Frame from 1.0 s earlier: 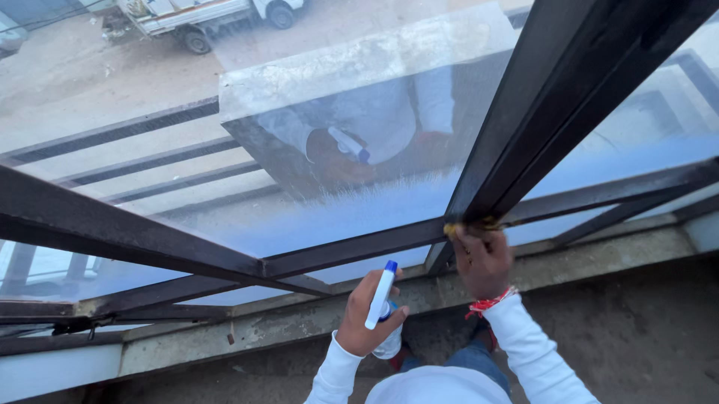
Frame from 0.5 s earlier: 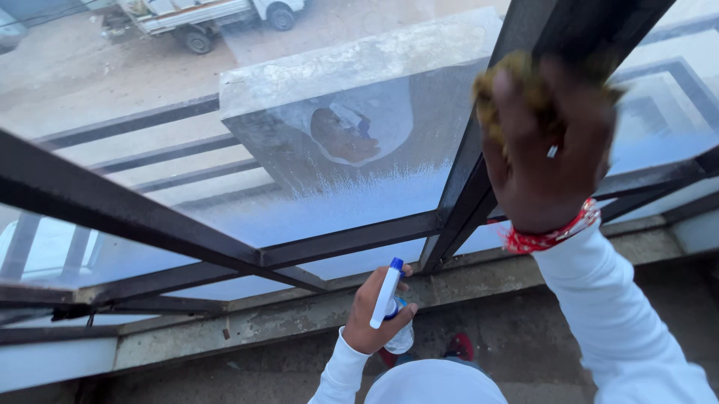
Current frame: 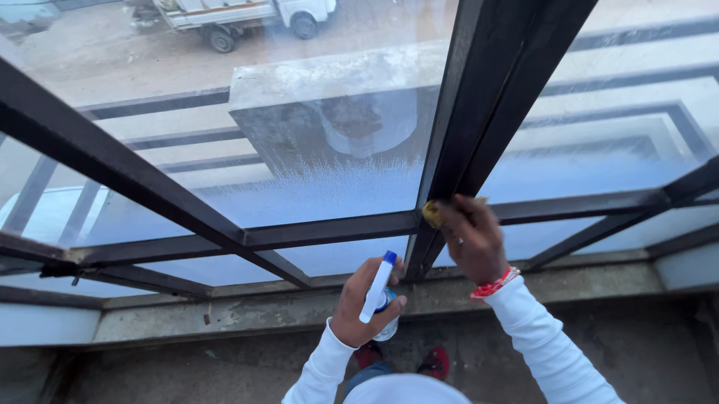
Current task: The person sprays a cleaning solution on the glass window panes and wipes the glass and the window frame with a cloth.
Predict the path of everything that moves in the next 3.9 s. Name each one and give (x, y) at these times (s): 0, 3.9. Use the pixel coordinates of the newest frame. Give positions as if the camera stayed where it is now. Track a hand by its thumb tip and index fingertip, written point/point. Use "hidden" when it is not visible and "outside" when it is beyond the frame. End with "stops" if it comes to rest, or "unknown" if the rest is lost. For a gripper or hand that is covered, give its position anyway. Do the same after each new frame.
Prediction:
clear spray bottle with white and blue nozzle: (381, 299) (280, 303)
left hand: (404, 299)/(400, 260) (321, 309)/(320, 260)
right hand: (446, 224)/(443, 206) outside

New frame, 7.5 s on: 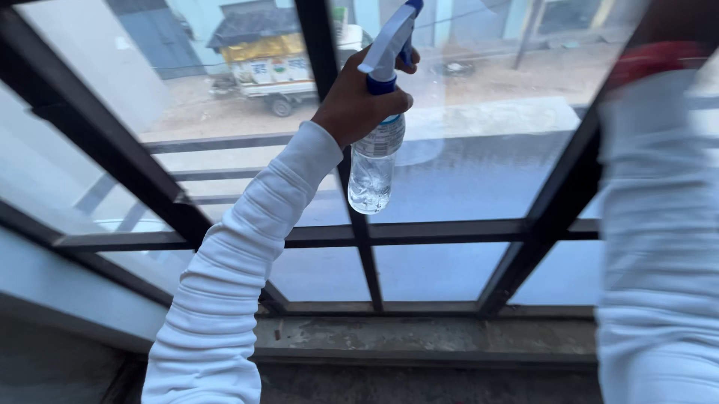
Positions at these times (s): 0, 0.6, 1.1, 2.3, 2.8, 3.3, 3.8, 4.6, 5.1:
clear spray bottle with white and blue nozzle: (381, 112) (394, 211) (400, 273) (423, 312) (434, 324) (456, 311) (449, 314) (415, 306) (399, 309)
yellow cloth: hidden (472, 130) (499, 91) (532, 257) (510, 283) (480, 282) (524, 296) (460, 291) (505, 260)
left hand: (408, 105)/(410, 71) (407, 205)/(402, 173) (410, 268)/(401, 239) (434, 317)/(431, 284) (445, 324)/(441, 292) (467, 316)/(459, 283) (458, 323)/(447, 287) (426, 318)/(417, 280) (414, 314)/(402, 281)

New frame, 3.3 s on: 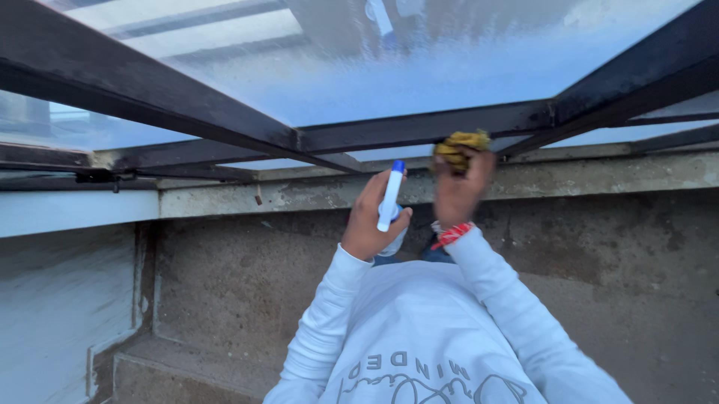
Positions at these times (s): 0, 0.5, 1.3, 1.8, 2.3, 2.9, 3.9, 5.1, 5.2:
clear spray bottle with white and blue nozzle: (391, 209) (393, 203) (352, 195) (331, 201) (337, 202) (318, 203) (311, 220) (243, 252) (237, 251)
yellow cloth: (462, 149) (523, 165) (426, 166) (487, 130) (512, 126) (523, 115) (394, 143) (379, 153) (357, 159)
left hand: (407, 213)/(400, 174) (404, 214)/(396, 171) (364, 208)/(357, 164) (348, 206)/(336, 167) (354, 209)/(343, 168) (336, 207)/(325, 167) (329, 223)/(318, 183) (259, 255)/(251, 226) (255, 255)/(244, 222)
right hand: (462, 161)/(477, 152) (503, 170)/(519, 164) (424, 171)/(438, 163) (462, 132)/(488, 117) (504, 133)/(522, 120) (488, 132)/(526, 104) (373, 170)/(387, 134) (360, 173)/(356, 146) (344, 176)/(335, 151)

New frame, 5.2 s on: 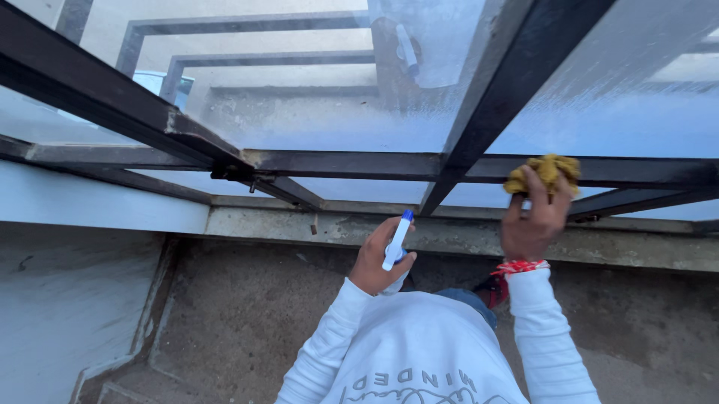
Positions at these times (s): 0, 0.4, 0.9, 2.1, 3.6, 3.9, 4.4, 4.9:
clear spray bottle with white and blue nozzle: (394, 251) (390, 252) (397, 237) (389, 185) (338, 207) (320, 209) (263, 225) (262, 226)
yellow cloth: (544, 176) (493, 179) (477, 178) (483, 169) (393, 155) (410, 157) (373, 169) (304, 176)
left hand: (412, 257)/(408, 223) (409, 255)/(399, 219) (413, 235)/(398, 202) (405, 180)/(394, 143) (348, 206)/(342, 174) (325, 214)/(328, 183) (271, 222)/(269, 191) (273, 225)/(270, 196)
right hand: (515, 192)/(524, 166) (479, 181)/(506, 177) (469, 194)/(474, 172) (476, 178)/(481, 161) (395, 185)/(386, 158) (384, 192)/(393, 159) (364, 190)/(367, 169) (310, 201)/(301, 178)

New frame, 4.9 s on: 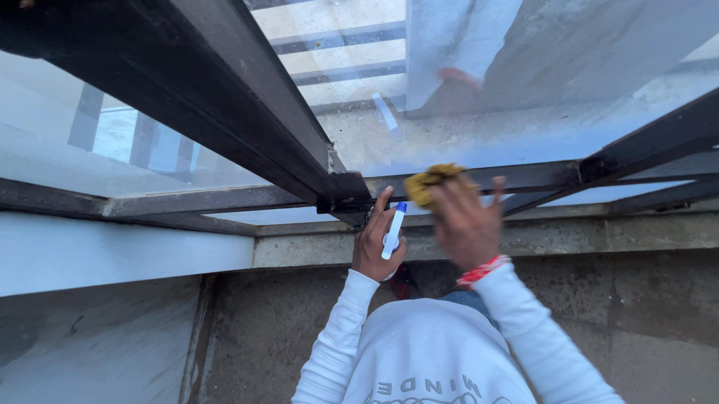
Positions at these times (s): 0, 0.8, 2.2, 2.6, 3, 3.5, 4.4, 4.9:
clear spray bottle with white and blue nozzle: (392, 239) (377, 243) (390, 246) (439, 238) (479, 231) (492, 220) (564, 228) (571, 219)
yellow cloth: (438, 184) (483, 190) (574, 208) (524, 207) (614, 196) (709, 204) (595, 206) outside
left hand: (401, 237)/(399, 207) (385, 242)/(383, 210) (397, 245)/(391, 214) (445, 238)/(443, 203) (487, 231)/(495, 194) (504, 222)/(512, 178) (569, 231)/(587, 185) (578, 218)/(594, 168)
right hand: (443, 209)/(439, 186) (474, 214)/(477, 204) (565, 207)/(583, 210) (524, 207)/(539, 205) (596, 200)/(625, 200) (687, 200)/outside (602, 208)/(632, 205) outside

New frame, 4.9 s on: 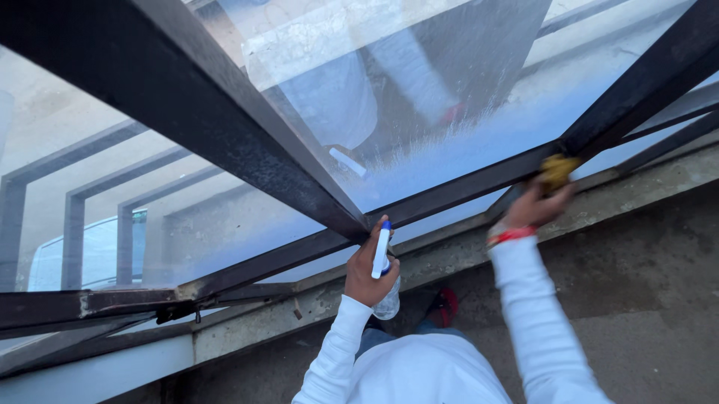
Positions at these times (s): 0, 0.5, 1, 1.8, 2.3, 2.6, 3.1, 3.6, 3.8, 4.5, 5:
clear spray bottle with white and blue nozzle: (383, 265) (397, 254) (404, 259) (398, 256) (397, 260) (399, 259) (407, 261) (470, 246) (480, 230) (484, 224) (491, 222)
yellow cloth: (556, 171) (573, 173) (491, 207) (478, 207) (510, 190) (467, 208) (475, 211) (574, 175) (658, 155) (717, 119) (660, 123)
left hand: (394, 259)/(384, 214) (406, 258)/(402, 228) (409, 261)/(407, 231) (404, 263)/(400, 232) (405, 265)/(402, 231) (405, 265)/(402, 231) (409, 263)/(403, 229) (477, 241)/(469, 210) (487, 228)/(479, 195) (495, 218)/(486, 186) (502, 218)/(498, 186)
right hand: (540, 177)/(566, 170) (551, 180)/(575, 176) (479, 208)/(501, 201) (470, 207)/(491, 198) (492, 197)/(512, 193) (466, 212)/(479, 210) (474, 213)/(498, 203) (566, 182)/(586, 172) (650, 155)/(674, 148) (693, 126)/outside (652, 132)/(675, 131)

